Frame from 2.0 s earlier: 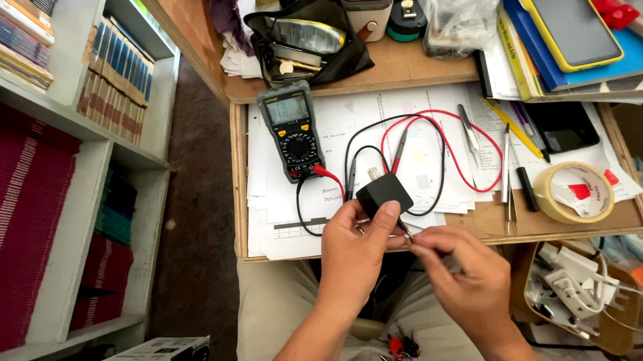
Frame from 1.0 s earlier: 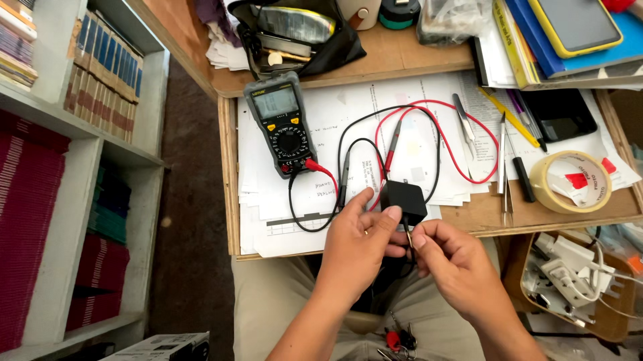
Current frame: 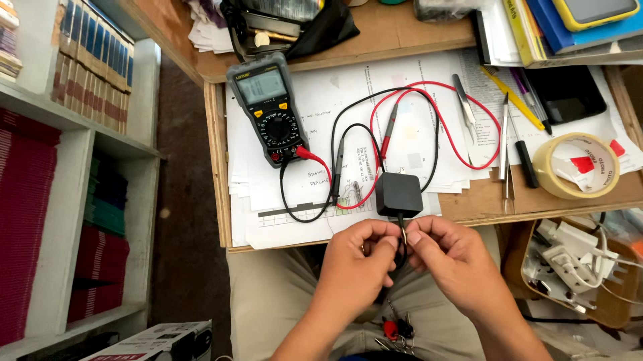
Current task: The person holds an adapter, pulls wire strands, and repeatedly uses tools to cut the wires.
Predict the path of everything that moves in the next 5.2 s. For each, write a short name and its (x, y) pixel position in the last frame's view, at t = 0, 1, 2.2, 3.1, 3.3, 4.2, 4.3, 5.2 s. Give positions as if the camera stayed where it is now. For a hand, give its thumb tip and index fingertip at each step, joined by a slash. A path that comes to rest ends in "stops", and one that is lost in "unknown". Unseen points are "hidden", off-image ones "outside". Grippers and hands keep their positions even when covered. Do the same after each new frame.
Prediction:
left hand: (393, 241)/(403, 239) (423, 258)/(420, 225) (429, 248)/(415, 212) (424, 250)/(405, 211) (428, 249)/(407, 213) (414, 239)/(420, 227) (412, 236)/(421, 237) (409, 239)/(414, 245)
right hand: (411, 233)/(405, 246) (457, 226)/(451, 224) (428, 221)/(426, 234) (429, 220)/(422, 228) (431, 228)/(423, 225) (427, 239)/(424, 240) (428, 239)/(424, 242) (434, 239)/(428, 239)

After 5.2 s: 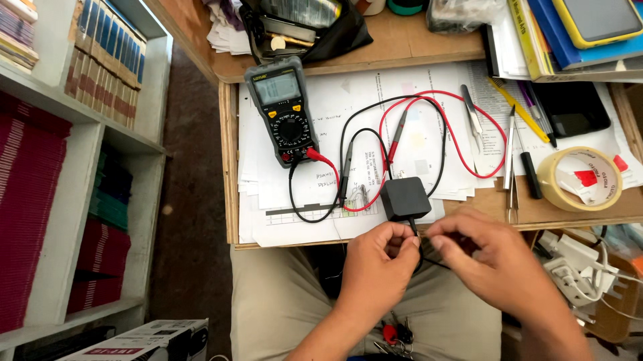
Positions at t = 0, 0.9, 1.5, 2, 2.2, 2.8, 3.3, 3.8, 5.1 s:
left hand: (414, 242)/(418, 249) (413, 245)/(417, 250) (406, 243)/(401, 242) (395, 245)/(401, 246) (393, 244)/(399, 245) (390, 240)/(393, 243) (387, 235)/(389, 242) (382, 232)/(384, 239) (385, 240)/(390, 243)
right hand: (438, 244)/(431, 244) (431, 243)/(432, 245) (423, 241)/(418, 248) (409, 237)/(404, 241) (405, 237)/(401, 241) (410, 238)/(403, 240) (417, 242)/(404, 236) (411, 246)/(398, 237) (407, 239)/(404, 246)

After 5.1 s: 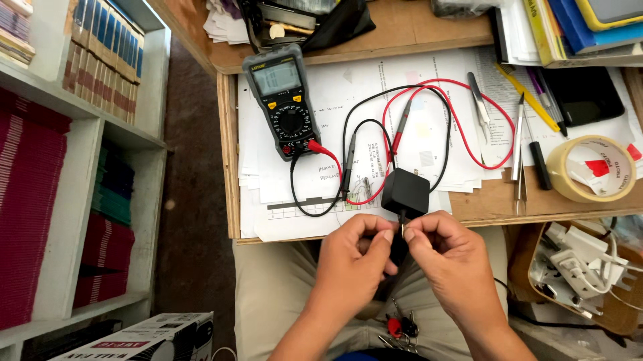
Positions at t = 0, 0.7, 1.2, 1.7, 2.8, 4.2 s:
left hand: (389, 234)/(394, 237) (389, 237)/(396, 244) (397, 233)/(397, 243) (393, 234)/(396, 242) (400, 238)/(399, 242) (398, 243)/(404, 246)

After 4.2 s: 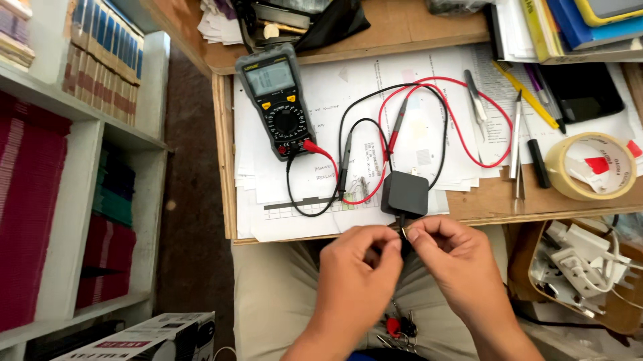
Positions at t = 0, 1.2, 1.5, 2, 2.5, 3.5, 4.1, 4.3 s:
right hand: (412, 232)/(409, 238) (403, 238)/(397, 243) (408, 241)/(403, 240) (410, 239)/(407, 241) (414, 237)/(410, 242) (418, 228)/(418, 246) (412, 237)/(410, 242) (414, 240)/(413, 241)

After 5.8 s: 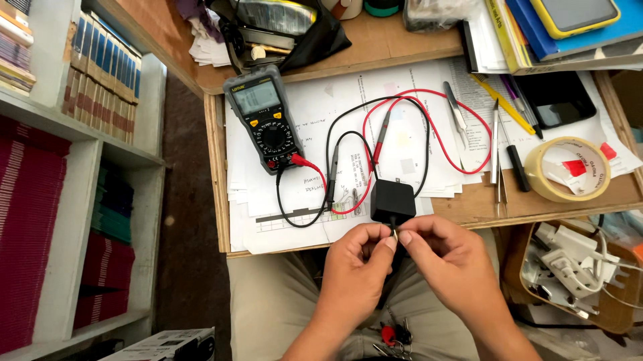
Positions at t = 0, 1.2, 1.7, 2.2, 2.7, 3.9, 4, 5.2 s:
black power adapter with cable: (393, 203) (396, 202) (399, 201) (398, 202) (398, 202) (401, 198) (401, 198) (407, 202)
silver craft knife: (494, 142) (494, 142) (494, 142) (494, 142) (494, 142) (494, 142) (494, 142) (507, 120)
left hand: (391, 240)/(396, 246) (394, 238)/(402, 239) (395, 236)/(403, 230) (397, 237)/(404, 236) (399, 236)/(402, 230) (397, 234)/(392, 227) (396, 233)/(391, 227) (413, 243)/(416, 231)
right hand: (407, 235)/(402, 237) (413, 242)/(411, 240) (411, 237)/(409, 240) (414, 232)/(410, 235) (415, 238)/(413, 240) (448, 238)/(444, 233) (474, 231)/(471, 226) (504, 126)/(490, 106)

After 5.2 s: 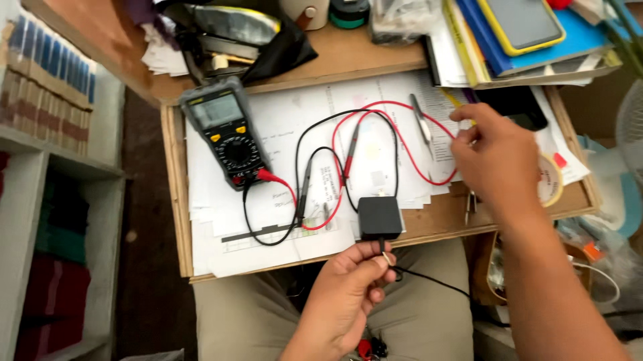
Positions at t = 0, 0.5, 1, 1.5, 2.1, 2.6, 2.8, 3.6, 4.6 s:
silver craft knife: (472, 135) (526, 228) (495, 277) (491, 266) (457, 289) (455, 290) (451, 294) (457, 290) (456, 285)
right hand: (470, 141)/(455, 122) (499, 253)/(481, 231) (433, 274)/(438, 262) (431, 257)/(436, 246) (404, 265)/(411, 258) (404, 264)/(410, 259) (404, 262)/(412, 265) stops

